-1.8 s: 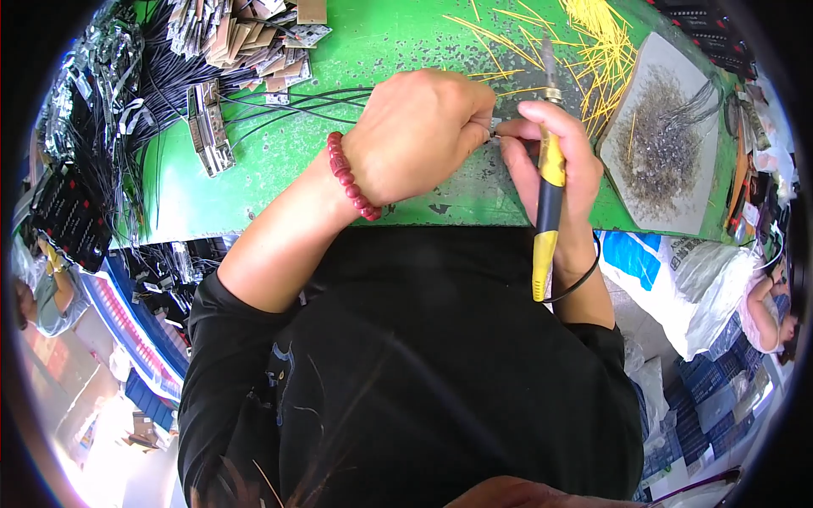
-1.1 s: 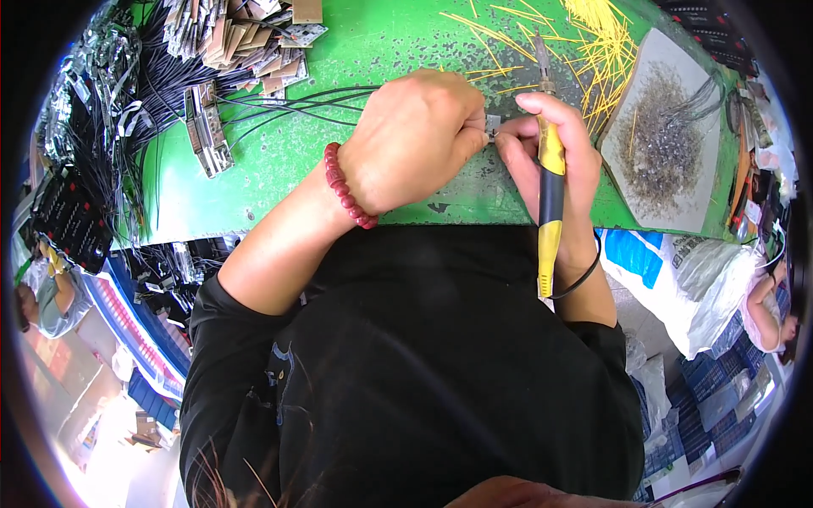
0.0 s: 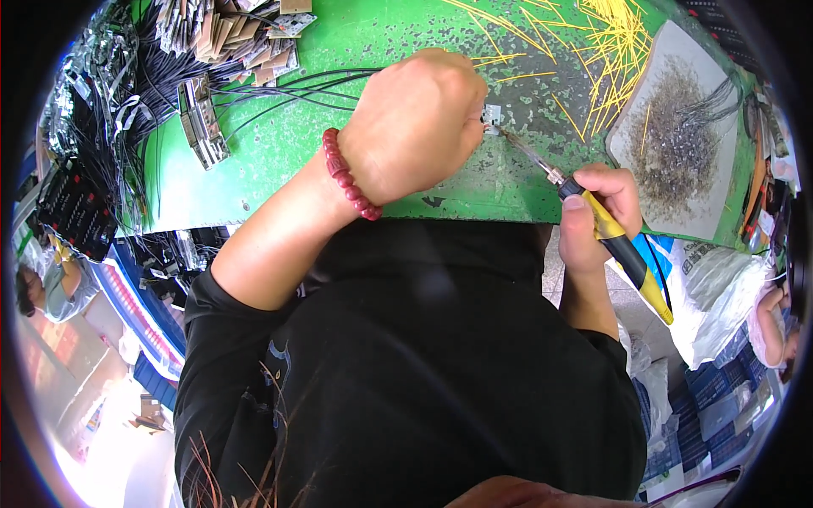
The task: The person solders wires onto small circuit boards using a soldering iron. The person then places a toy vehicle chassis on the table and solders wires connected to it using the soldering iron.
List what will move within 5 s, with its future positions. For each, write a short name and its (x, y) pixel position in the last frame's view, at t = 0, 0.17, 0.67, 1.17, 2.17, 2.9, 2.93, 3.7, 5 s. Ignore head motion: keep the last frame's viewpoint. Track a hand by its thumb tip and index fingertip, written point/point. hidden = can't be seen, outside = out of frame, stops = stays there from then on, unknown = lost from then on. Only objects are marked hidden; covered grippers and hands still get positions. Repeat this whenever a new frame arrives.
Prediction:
yellow and black soldering iron: (600, 220) (599, 219) (606, 220) (604, 219) (594, 208) (591, 190) (596, 190) (613, 172) hidden
right hand: (565, 195)/(581, 178) (561, 193)/(578, 176) (575, 197)/(588, 180) (575, 195)/(590, 180) (558, 188)/(575, 170) (552, 173)/(576, 131) (556, 171)/(578, 123) (592, 133)/(598, 107) unknown

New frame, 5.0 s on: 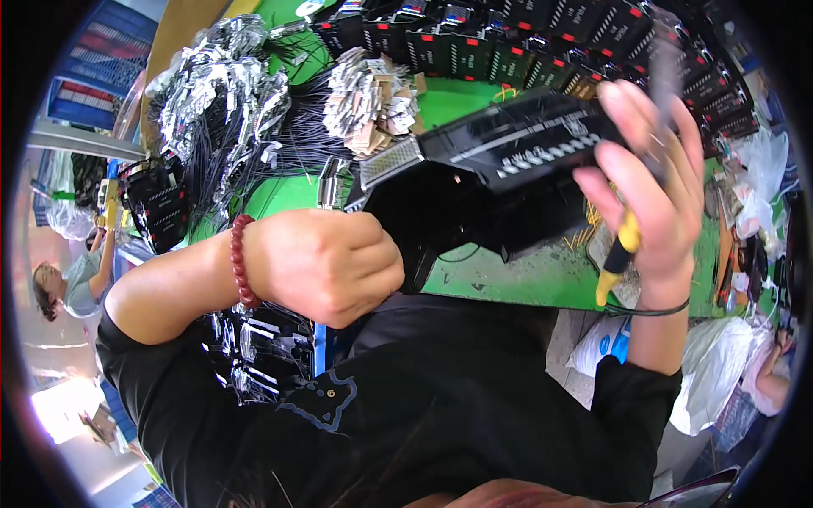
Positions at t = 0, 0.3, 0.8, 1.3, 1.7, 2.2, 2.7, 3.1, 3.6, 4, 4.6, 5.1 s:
yellow and black soldering iron: (645, 190) (595, 206) (563, 151) (583, 252) (580, 258) (574, 255) (575, 269) (571, 272) (562, 272) (566, 251) (546, 258) (544, 257)
black toy vehicle chassis: (495, 171) (501, 170) (478, 156) (473, 165) stops
left hand: (354, 273)/(373, 257) (415, 238)/(462, 179) (487, 209)/(518, 173) (510, 240)/(513, 231) (515, 237)/(510, 232) (515, 241)/(512, 235) (515, 236)/(510, 233) (511, 233)/(507, 230) (511, 231)/(507, 230) (516, 236)/(508, 236) (510, 232)/(510, 228) (507, 233)/(509, 228)
right hand: (599, 166)/(604, 155) (587, 190)/(571, 181) (552, 132)/(540, 121) (547, 228)/(561, 209) (542, 238)/(566, 219) (539, 241)/(563, 219) (546, 243)/(560, 231) (542, 247)/(557, 236) (540, 245)/(548, 232) (527, 239)/(545, 215) (527, 247)/(530, 220) (524, 246)/(532, 217)

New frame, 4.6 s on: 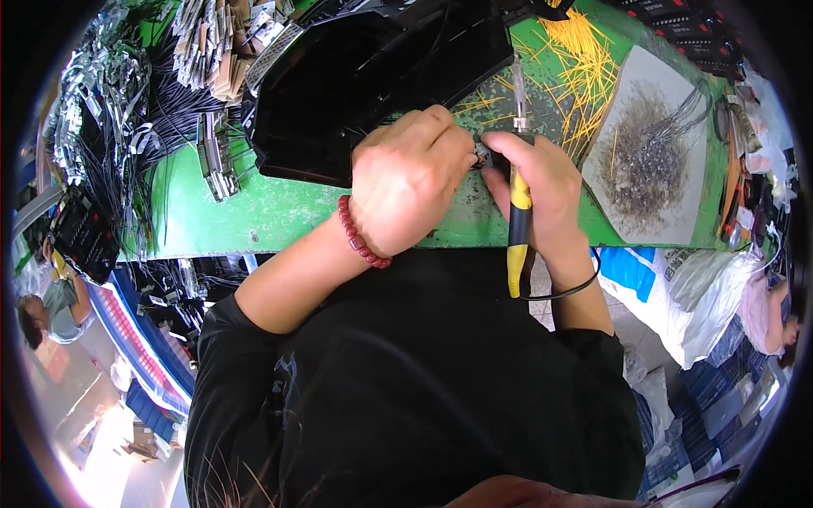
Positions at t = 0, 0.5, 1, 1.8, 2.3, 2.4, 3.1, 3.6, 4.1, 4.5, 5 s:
yellow and black soldering iron: (521, 188) (517, 185) (523, 186) (678, 243) (679, 244) (681, 251) (576, 223) (579, 223) (580, 221) (577, 218) (583, 223)
right hand: (492, 170)/(491, 137) (488, 167)/(495, 131) (496, 167)/(502, 131) (671, 215)/(677, 206) (672, 216)/(679, 211) (675, 224)/(682, 220) (544, 209)/(558, 193) (551, 210)/(565, 192) (552, 206)/(565, 191) (550, 203)/(560, 189) (555, 207)/(568, 190)

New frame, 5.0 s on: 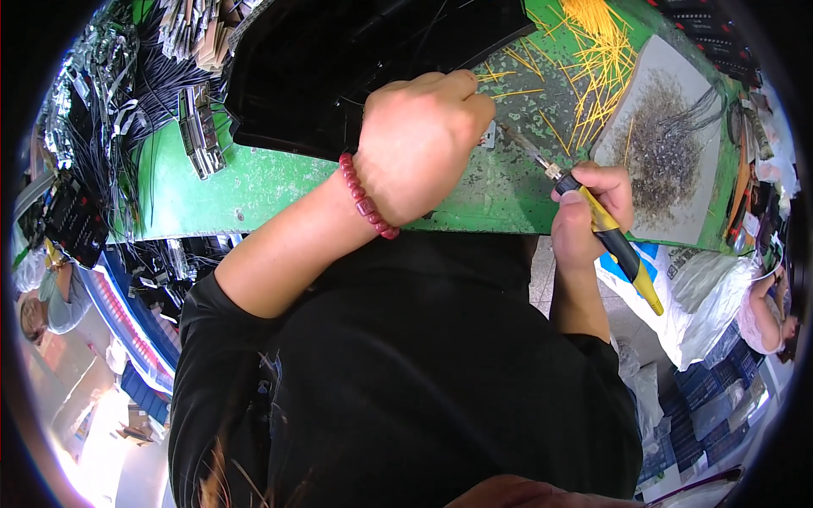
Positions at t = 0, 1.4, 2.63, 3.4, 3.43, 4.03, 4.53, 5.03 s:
yellow and black soldering iron: (593, 212) (588, 223) (588, 220) (590, 217) (592, 214) (553, 179) (543, 191) (535, 189)
small circuit board with wires: (488, 135) (488, 135) (488, 135) (488, 135) (488, 135) (501, 135) (500, 120) (500, 120)
right hand: (564, 193)/(578, 175) (556, 207)/(575, 187) (550, 198)/(568, 179) (563, 196)/(578, 176) (564, 192)/(580, 167) (506, 143)/(527, 120) (516, 150)/(523, 140) (501, 156)/(509, 143)

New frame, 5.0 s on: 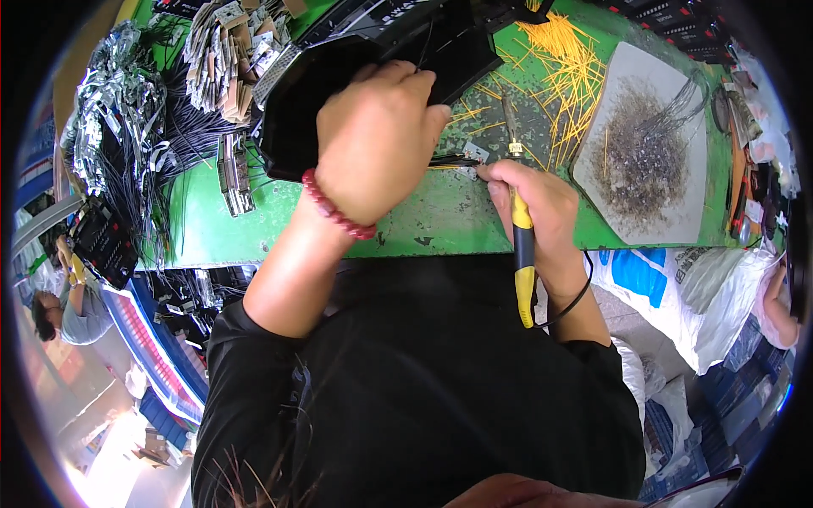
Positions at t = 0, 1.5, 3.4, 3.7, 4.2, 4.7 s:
yellow and black soldering iron: (521, 210) (562, 204) (585, 206) (595, 230) (573, 228) (578, 234)
left hand: (437, 110)/(433, 75) (449, 170)/(455, 165) (464, 156)/(465, 152) stops
right hand: (490, 184)/(493, 172) (508, 184)/(528, 153) (569, 196)/(564, 143) (576, 210)/(565, 183) (537, 212)/(554, 196) (536, 215)/(554, 200)

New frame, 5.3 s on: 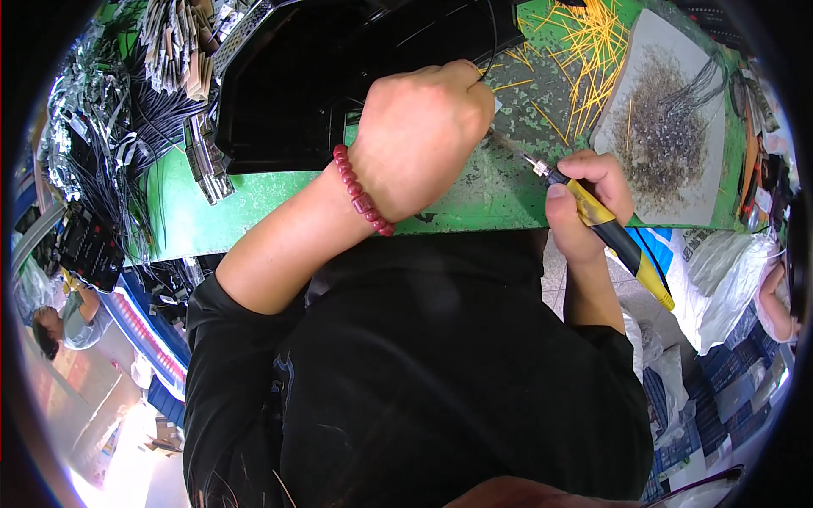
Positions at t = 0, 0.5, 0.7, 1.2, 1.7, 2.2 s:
yellow and black soldering iron: (587, 206) (602, 195) (580, 203) (571, 196) (694, 159) (714, 244)
black toy vehicle chassis: (368, 53) (368, 53) (368, 53) (354, 21) (449, 11) (545, 104)
small circuit board with wires: (493, 105) (493, 105) (493, 105) (522, 135) (591, 86) (698, 165)
silver strips with black wires: (207, 159) (207, 159) (207, 159) (207, 159) (331, 6) outside
left hand: (470, 116)/(466, 111) (470, 112)/(466, 109) (467, 112)/(464, 108) (452, 153)/(474, 105) (349, 142)/(368, 102) (601, 46)/(621, 41)
right hand: (545, 186)/(563, 168) (580, 172)/(592, 144) (542, 169)/(554, 131) (496, 141)/(539, 121) (612, 106)/(689, 76) (701, 181)/(745, 205)

